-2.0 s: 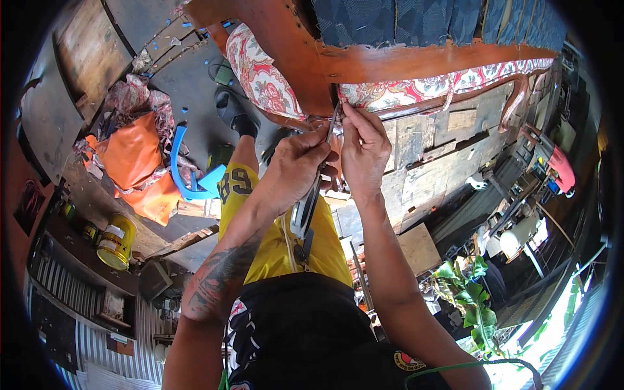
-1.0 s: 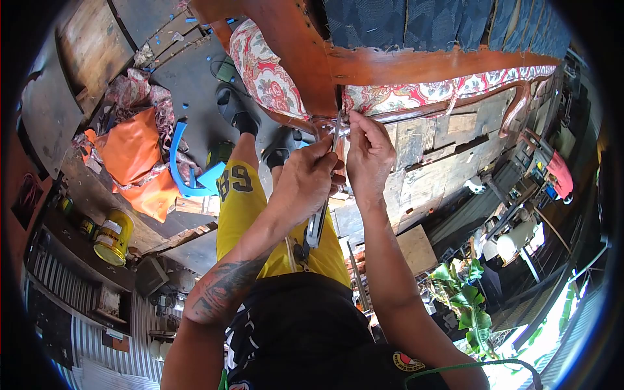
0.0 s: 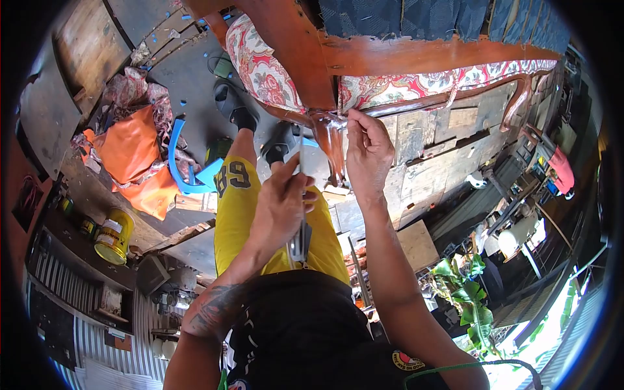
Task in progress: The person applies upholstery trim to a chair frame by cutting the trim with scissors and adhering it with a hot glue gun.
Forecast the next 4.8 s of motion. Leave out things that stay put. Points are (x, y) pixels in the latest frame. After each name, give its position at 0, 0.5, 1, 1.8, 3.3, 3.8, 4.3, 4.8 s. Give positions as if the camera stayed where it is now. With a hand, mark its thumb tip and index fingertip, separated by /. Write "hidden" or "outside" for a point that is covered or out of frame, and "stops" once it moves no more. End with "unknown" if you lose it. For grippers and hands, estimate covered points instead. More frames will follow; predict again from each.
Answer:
large metal scissors: (300, 200) (273, 212) (360, 306) (410, 347) (375, 271) (400, 218) (400, 182) (398, 127)
floral upholstery trim cord: (453, 96) (412, 110) stops
dark can with yellow label: (218, 149) (218, 149) (218, 149) (218, 149) (218, 149) (217, 153) (288, 162) hidden
left hand: (300, 173)/(303, 156) (272, 193)/(270, 183) (348, 279)/(354, 253) (410, 350)/(419, 329) (207, 200)/(204, 187) (221, 181)/(211, 153) (283, 183)/(272, 172) (271, 189)/(266, 182)
right hand: (352, 122)/(351, 113) (312, 194)/(308, 184) (349, 280)/(347, 266) (386, 314)/(393, 304) (372, 265)/(369, 268) (401, 221)/(405, 224) (405, 182)/(408, 184) (396, 124)/(401, 126)

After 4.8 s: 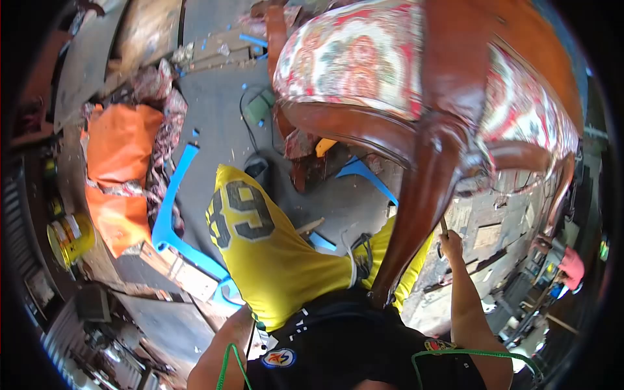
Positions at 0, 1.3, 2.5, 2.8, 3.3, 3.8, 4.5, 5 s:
large metal scissors: (446, 237) (442, 208) (453, 164) (455, 154) stops
left hand: (262, 289)/(258, 278) (258, 147)/(272, 145) (276, 172)/(276, 163) (296, 216)/(292, 213) (376, 224)/(376, 218) (448, 169)/(439, 152) (470, 138)/(493, 135) (471, 156)/(496, 161)
right hand: (438, 236)/(442, 239) (443, 213)/(443, 209) (490, 300)/(493, 285) (476, 289)/(477, 276) (462, 255)/(463, 243) (488, 204)/(485, 195) (477, 192)/(481, 175) (500, 194)/(486, 182)

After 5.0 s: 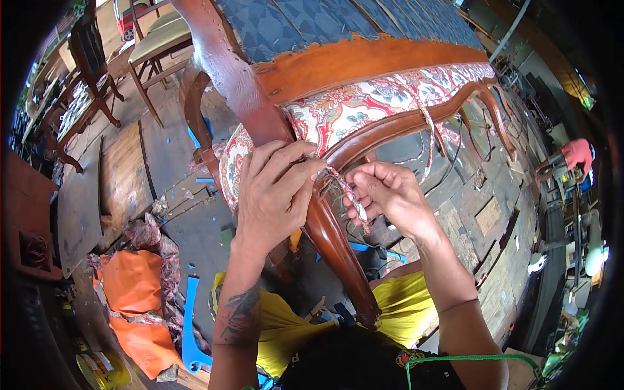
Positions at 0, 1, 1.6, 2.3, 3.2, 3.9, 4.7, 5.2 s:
large metal scissors: (405, 179) (405, 179) (405, 179) (405, 179) (419, 192) (503, 195) (448, 222) (372, 198)
floral upholstery trim cord: (421, 180) (375, 185) (375, 185) (375, 185) (375, 185) (375, 185) (375, 185) (380, 182)
left hand: (306, 175)/(317, 164) (211, 186)/(203, 169) (147, 197)/(139, 191) (146, 240)/(145, 237) (151, 189)/(148, 184) (484, 209)/(449, 185) (354, 211)/(355, 197) (367, 232)/(345, 212)
right hand: (356, 177)/(346, 179) (361, 240)/(354, 234) (385, 194)/(387, 193) (387, 193)/(389, 191) (414, 194)/(414, 196) (477, 212)/(482, 203) (424, 266)/(429, 238) (371, 221)/(376, 204)

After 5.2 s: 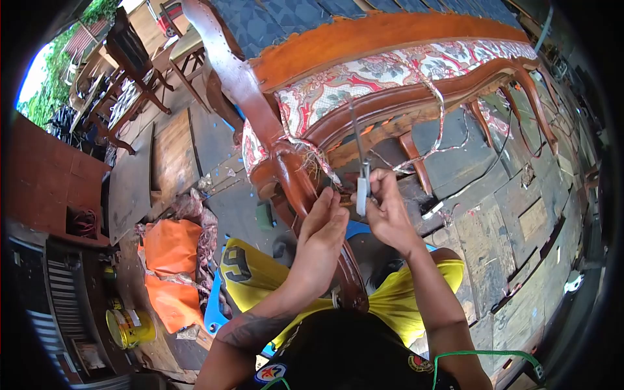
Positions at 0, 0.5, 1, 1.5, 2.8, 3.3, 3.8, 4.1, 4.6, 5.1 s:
large metal scissors: (363, 175) (393, 179) (360, 216) (347, 187) (366, 186) (356, 235) (334, 246) (330, 239) (314, 220) (314, 220)
floral upholstery trim cord: (405, 166) (409, 180) (385, 192) (403, 182) (405, 182) (388, 191) (374, 195) (371, 197) (372, 195) (376, 196)
left hand: (341, 207)/(333, 188) (305, 182)/(290, 168) (290, 175)/(286, 174) (295, 178)/(296, 167) (310, 184)/(299, 164) (304, 164)/(298, 168) (289, 161)/(291, 165) (286, 164)/(285, 168) stops
right hand: (366, 200)/(369, 183) (373, 226)/(386, 199) (340, 264)/(362, 210) (357, 223)/(368, 183) (356, 221)/(376, 197) (350, 276)/(349, 251) (340, 286)/(321, 276) (329, 275)/(316, 271) (308, 249)/(301, 251) (308, 251)/(303, 250)

